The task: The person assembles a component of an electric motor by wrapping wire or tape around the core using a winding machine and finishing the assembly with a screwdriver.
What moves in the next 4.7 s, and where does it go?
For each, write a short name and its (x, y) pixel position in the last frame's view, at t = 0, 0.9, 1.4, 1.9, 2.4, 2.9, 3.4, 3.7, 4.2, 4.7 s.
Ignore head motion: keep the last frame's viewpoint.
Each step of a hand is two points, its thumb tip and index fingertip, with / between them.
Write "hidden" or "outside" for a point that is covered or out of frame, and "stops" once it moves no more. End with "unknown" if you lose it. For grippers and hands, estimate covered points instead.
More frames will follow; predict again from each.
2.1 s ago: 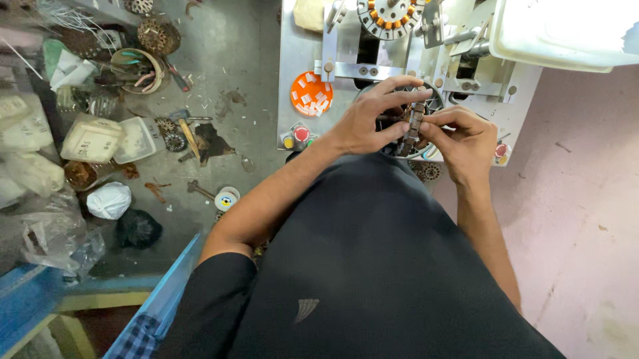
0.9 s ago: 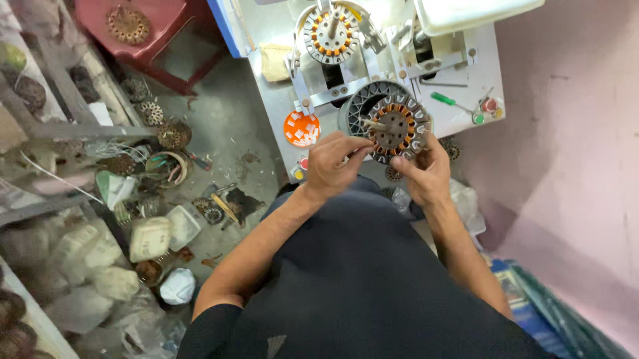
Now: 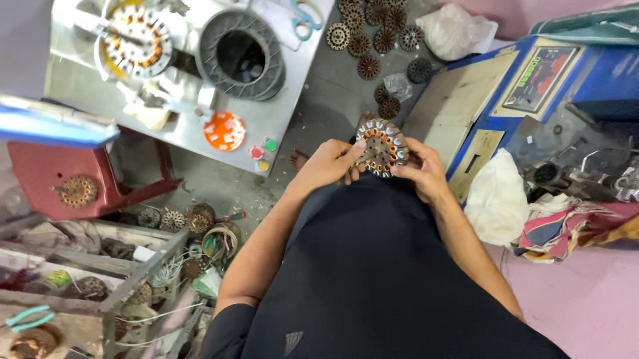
copper-wound stator with white slot insulation: (379, 148) (287, 3) outside outside outside outside outside outside hidden hidden
dark copper-wound stator with shaft: (383, 95) (383, 95) (383, 95) outside outside (377, 65) (328, 142) (298, 143) (267, 100) (226, 110)
green-handled screwdriver: (401, 24) (401, 24) (401, 24) (401, 24) (401, 24) (401, 24) (401, 24) (401, 24) (357, 23) (324, 22)
left hand: (366, 143)/(358, 167) (268, 51)/(265, 67) outside outside/(335, 11) outside (360, 85)/(359, 87) (285, 165)/(289, 157) (256, 162)/(255, 154) (233, 131)/(223, 128) (222, 127)/(197, 100)
right hand: (392, 169)/(390, 141) (325, 117)/(333, 94) (340, 104)/(349, 74) (338, 110)/(349, 80) (349, 109)/(363, 80) (361, 120)/(366, 121) (343, 129)/(341, 128) (309, 124)/(312, 126) (296, 75)/(294, 68) (326, 25)/(322, 13)

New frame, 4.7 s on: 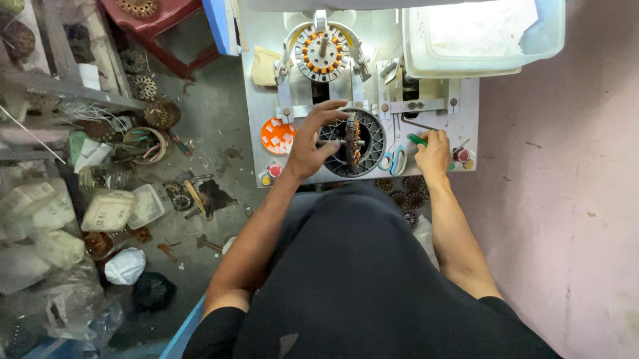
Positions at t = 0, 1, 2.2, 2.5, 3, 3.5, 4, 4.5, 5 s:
dark copper-wound stator with shaft: (352, 143) (346, 144) (345, 141) (347, 140) (347, 129) stops
green-handled screwdriver: (419, 141) (383, 169) (396, 118) (371, 145) (433, 136) (420, 139) (402, 152) (382, 167) (379, 167)
small white insulation paper piece: hidden hidden hidden hidden hidden hidden (309, 138) (343, 153) (349, 154)
left hand: (336, 147)/(346, 119) (345, 147)/(359, 124) (342, 138)/(356, 122) (343, 135)/(356, 116) (271, 137)/(266, 131) (272, 136)/(266, 134) (305, 142)/(305, 134) (339, 154)/(341, 143) (344, 152)/(342, 144)
right hand: (421, 144)/(426, 137) (368, 159)/(396, 166) (371, 127)/(397, 91) (361, 136)/(369, 122) (407, 132)/(451, 112) (394, 132)/(436, 114) (348, 152)/(344, 140) (351, 156)/(355, 149) (357, 157)/(360, 149)

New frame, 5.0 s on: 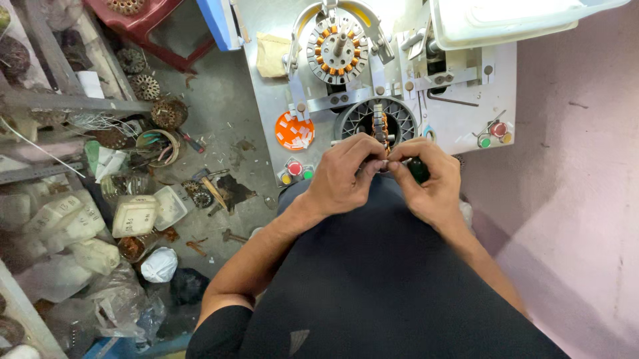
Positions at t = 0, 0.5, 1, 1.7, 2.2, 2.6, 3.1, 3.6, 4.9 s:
dark copper-wound stator with shaft: (379, 127) (379, 127) (379, 127) (379, 127) (382, 136) (380, 145) (380, 147) (377, 148) (372, 149)
green-handled screwdriver: (417, 170) (415, 163) (433, 154) (426, 170) (422, 168) (420, 162) (412, 162) (423, 141) (425, 143)
small white insulation paper piece: hidden hidden hidden (391, 158) (393, 150) (390, 145) (386, 147) stops
left hand: (380, 161)/(378, 154) (380, 159)/(378, 152) (307, 132)/(299, 133) (386, 161)/(386, 149) (378, 154)/(382, 134) (372, 149)/(385, 119) (372, 146)/(385, 124) (371, 149)/(383, 124) (362, 153)/(375, 122)
right hand: (393, 162)/(396, 155) (388, 162)/(393, 155) (405, 150)/(407, 140) (392, 163)/(400, 153) (397, 155)/(404, 147) (394, 148)/(401, 143) (389, 151)/(392, 146) (391, 151)/(389, 141) (392, 151)/(395, 140)

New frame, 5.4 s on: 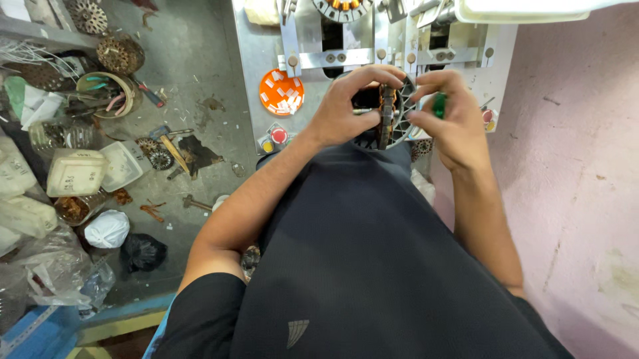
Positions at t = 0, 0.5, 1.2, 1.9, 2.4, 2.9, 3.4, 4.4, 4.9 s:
dark copper-wound stator with shaft: (385, 114) (399, 114) (406, 106) (404, 95) stops
green-handled screwdriver: (439, 106) (462, 126) (433, 126) (428, 110) (461, 97) (445, 91) (568, 114) (485, 128) (440, 148)
small white insulation paper piece: hidden hidden hidden hidden hidden hidden hidden (278, 86) (399, 121)
left hand: (382, 114)/(396, 82) (398, 149)/(409, 76) (386, 115)/(402, 88) (385, 115)/(402, 86) (382, 105)/(402, 85) (383, 105)/(402, 84) (295, 94)/(291, 88) (282, 89)/(278, 82) (388, 121)/(389, 113)
right hand: (415, 116)/(427, 87) (441, 125)/(497, 116) (414, 121)/(447, 130) (412, 111)/(446, 115) (432, 98)/(481, 90) (418, 97)/(454, 84) (528, 99)/(609, 104) (464, 112)/(489, 97) (403, 122)/(414, 116)

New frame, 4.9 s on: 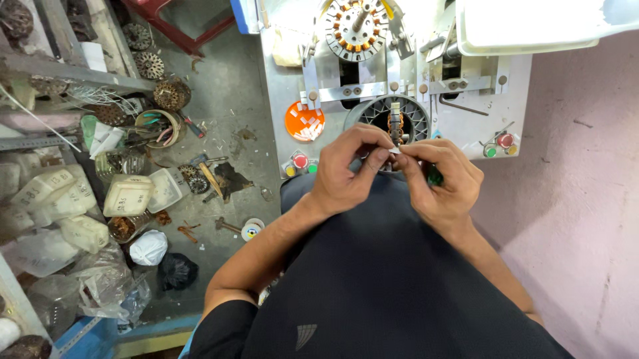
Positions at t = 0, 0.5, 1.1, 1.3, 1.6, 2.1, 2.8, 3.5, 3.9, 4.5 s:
dark copper-wound stator with shaft: (395, 128) (395, 128) (399, 133) (399, 137) (396, 136) (392, 137) (385, 143) (387, 141) (392, 138) (395, 134)
green-handled screwdriver: (433, 175) (428, 169) (435, 162) (434, 162) (428, 162) (426, 147) (430, 130) (420, 138) (467, 138) (458, 147)
small white insulation paper piece: (394, 151) (400, 156) (409, 140) (407, 140) (404, 143) (402, 141) hidden hidden hidden hidden
left hand: (384, 151)/(385, 144) (389, 155)/(399, 145) (390, 143)/(409, 109) (393, 145)/(405, 124) (391, 147)/(404, 126) (391, 142)/(402, 126) (386, 152)/(404, 127) (382, 144)/(394, 122) (401, 176)/(407, 104) (401, 172)/(392, 92)
right hand: (399, 151)/(407, 146) (409, 154)/(413, 149) (414, 145)/(420, 138) (409, 145)/(415, 138) (407, 147)/(411, 142) (406, 147)/(407, 137) (403, 144)/(409, 136) (400, 144)/(406, 132) (470, 135)/(496, 128) (442, 145)/(504, 138)

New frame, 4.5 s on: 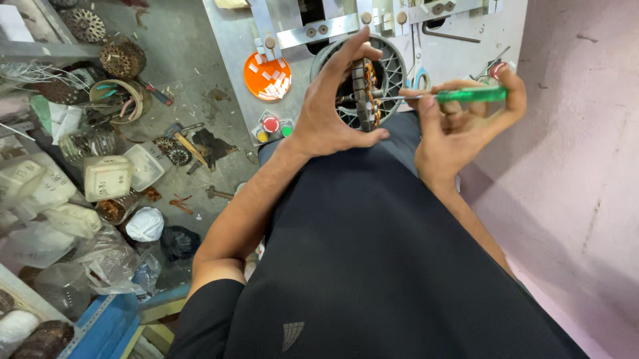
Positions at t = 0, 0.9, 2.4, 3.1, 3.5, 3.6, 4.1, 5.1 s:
green-handled screwdriver: (449, 96) (413, 115) (470, 82) (408, 123) (418, 132) (415, 134) (425, 115) (400, 112)
small white insulation paper piece: hidden hidden hidden (368, 121) (374, 120) (376, 126) (395, 94) (383, 92)
left hand: (384, 132)/(361, 34) (364, 98)/(374, 62) (272, 76)/(266, 70) (357, 124)/(354, 111) (368, 123)/(364, 114) (369, 125)/(366, 117) (361, 100)/(365, 62) (366, 95)/(381, 68)
right hand: (430, 95)/(507, 80) (395, 105)/(427, 117) (451, 73)/(513, 57) (370, 123)/(375, 107) (385, 120)/(387, 112) (385, 121)/(387, 115) (400, 99)/(407, 91) (385, 99)/(386, 91)

